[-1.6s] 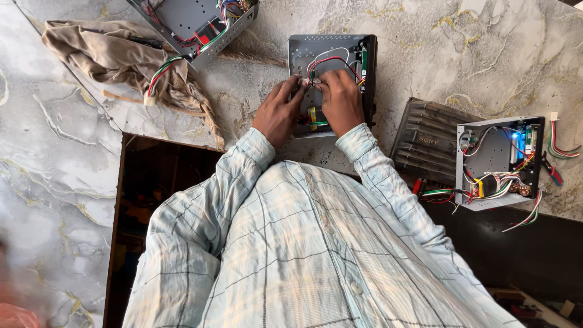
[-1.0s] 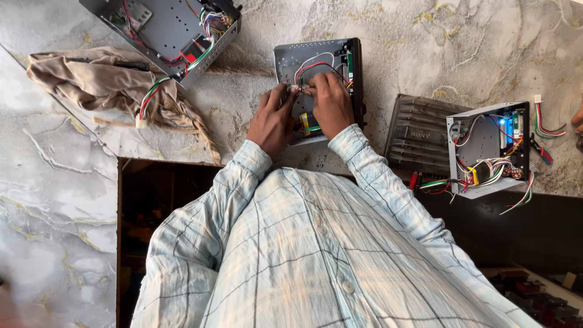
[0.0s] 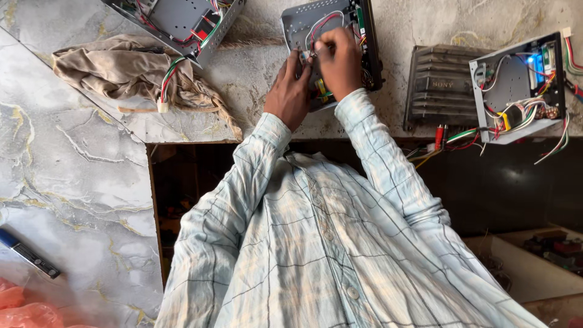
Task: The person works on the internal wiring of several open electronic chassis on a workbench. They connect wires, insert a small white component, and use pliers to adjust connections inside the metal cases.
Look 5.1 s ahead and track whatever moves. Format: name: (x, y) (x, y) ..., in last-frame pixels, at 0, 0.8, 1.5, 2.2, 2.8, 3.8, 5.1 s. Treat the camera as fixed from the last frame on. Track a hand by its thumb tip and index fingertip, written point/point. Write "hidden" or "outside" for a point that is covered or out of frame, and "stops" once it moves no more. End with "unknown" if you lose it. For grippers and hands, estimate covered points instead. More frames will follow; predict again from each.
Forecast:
open metal chassis with yellow-taped coil: (332, 53) (326, 51) (326, 65) (327, 71) (327, 69) (289, 61) (289, 61)
left hand: (306, 88)/(310, 58) (323, 46)/(307, 19) (311, 48)/(314, 37) (320, 41)/(315, 38) (317, 38)/(315, 31) (277, 28)/(266, 14) (287, 150)/(294, 145)
right hand: (313, 36)/(321, 35) (345, 35)/(348, 11) (344, 27)/(348, 24) (337, 35)/(334, 28) (329, 29)/(331, 28) (463, 212)/(469, 208) (511, 168)/(514, 172)

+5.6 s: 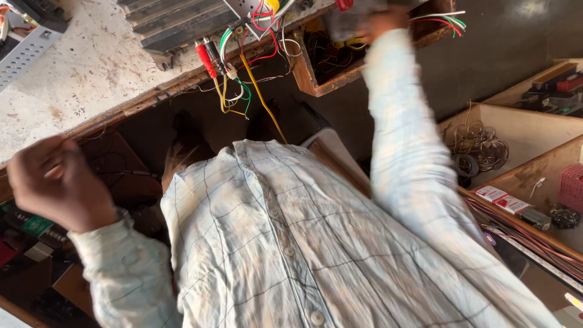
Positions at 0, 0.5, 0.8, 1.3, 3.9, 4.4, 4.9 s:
crumpled translucent plastic bag: (351, 20) (373, 26) (343, 36) (334, 42) stops
wooden drawer with wires: (351, 53) (351, 53) (362, 40) (373, 72) (377, 40) stops
left hand: (65, 156)/(66, 147) (270, 127)/(268, 106) (324, 83)/(326, 70) (336, 149)/(335, 146) unknown
right hand: outside (366, 25)/(382, 9) (336, 87)/(332, 70) (356, 146)/(351, 135) unknown

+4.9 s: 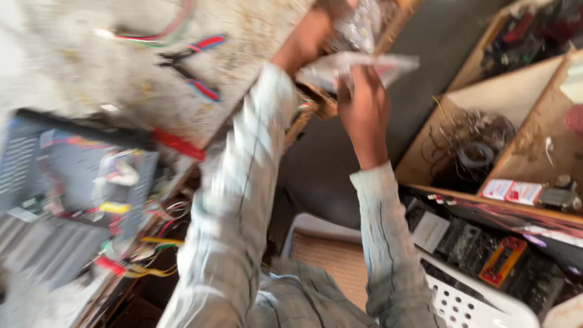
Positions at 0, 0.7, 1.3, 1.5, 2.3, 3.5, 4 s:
clear cable tie packet with pink print: (360, 69) outside outside outside outside stops
wooden drawer with plastic packets: (351, 41) (328, 57) stops
left hand: (352, 35)/(352, 23) outside outside outside outside outside outside
right hand: (338, 80)/(347, 69) outside outside outside outside outside outside

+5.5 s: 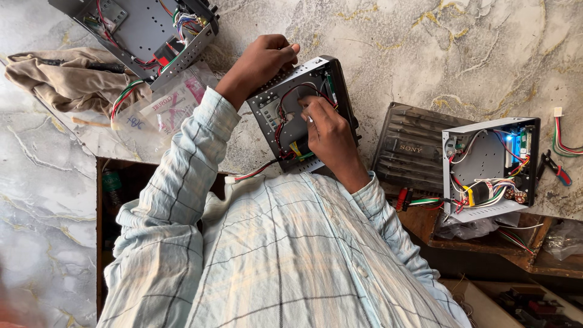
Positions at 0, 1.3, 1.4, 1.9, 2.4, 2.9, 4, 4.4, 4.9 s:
white cable tie: (303, 108) (297, 92) (298, 91) hidden hidden hidden hidden hidden (298, 87)
left hand: (301, 43)/(294, 60) (285, 80)/(292, 64) (280, 87)/(294, 69) (291, 81)/(291, 76) (293, 98)/(295, 81) (294, 93)/(293, 72) (296, 95)/(296, 77) (294, 94)/(294, 79) (292, 100)/(290, 89)
right hand: (308, 117)/(304, 108) (306, 113)/(299, 94) (305, 112)/(299, 93) (312, 109)/(307, 93) (294, 99)/(299, 83) (300, 88)/(311, 77) (301, 91)/(303, 79) (306, 90)/(302, 80) (309, 92)/(307, 88)

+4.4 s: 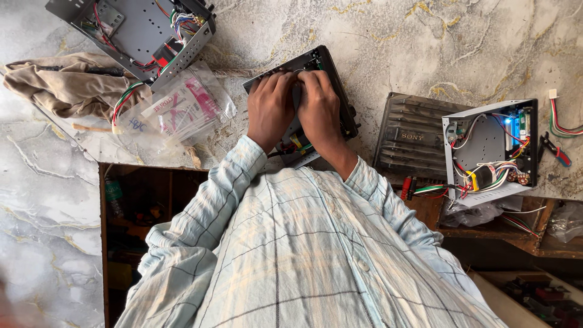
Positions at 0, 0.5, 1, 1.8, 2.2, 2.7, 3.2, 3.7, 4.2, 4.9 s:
open metal chassis with yellow-taped coil: (301, 106) (301, 106) (302, 105) (302, 109) (302, 112) (286, 115) stops
clear cable tie packet with pink print: (182, 108) (182, 108) (182, 108) (182, 108) (182, 108) (175, 118) (132, 103) (81, 80) (88, 74) (37, 76)
left hand: (292, 89)/(292, 74) (291, 95)/(288, 84) (291, 93)/(289, 84) (293, 76)/(294, 54) (290, 77)/(292, 54) (175, 117)/(130, 131) (129, 96)/(116, 75) (64, 74)/(65, 66) (69, 58)/(73, 60) outside
right hand: (304, 85)/(301, 74) (308, 86)/(306, 81) (302, 60)/(303, 64) (315, 77)/(309, 74) (315, 69)/(313, 70) (182, 121)/(174, 98) (158, 116)/(146, 109) (119, 100)/(119, 91) (127, 92)/(125, 84) (145, 28)/(142, 24)

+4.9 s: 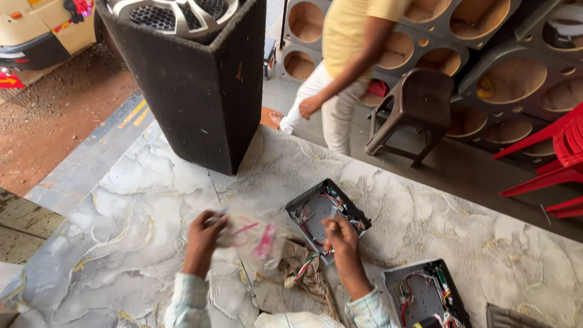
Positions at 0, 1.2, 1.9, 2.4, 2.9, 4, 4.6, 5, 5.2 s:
open metal chassis with red-taped coil: (326, 217) (320, 257) (322, 260) (322, 261) (320, 261) stops
clear cable tie packet with pink print: (250, 239) (215, 240) stops
white cable tie: hidden (305, 268) (357, 264) (337, 247) (328, 253) (323, 253) (321, 245) stops
left hand: (225, 217)/(224, 218) (291, 258)/(288, 251) (312, 234)/(314, 225) (311, 234)/(317, 230) (336, 204)/(318, 217) (334, 226)/(330, 230) (324, 224)/(323, 228) (325, 220)/(321, 222) (326, 220)/(321, 224)
right hand: (328, 227)/(325, 224) (310, 276)/(304, 285) (357, 261)/(363, 263) (337, 249)/(338, 247) (328, 259)/(330, 255) (325, 264)/(325, 258) (326, 266)/(322, 256) (325, 265)/(322, 257) (322, 262)/(321, 256)

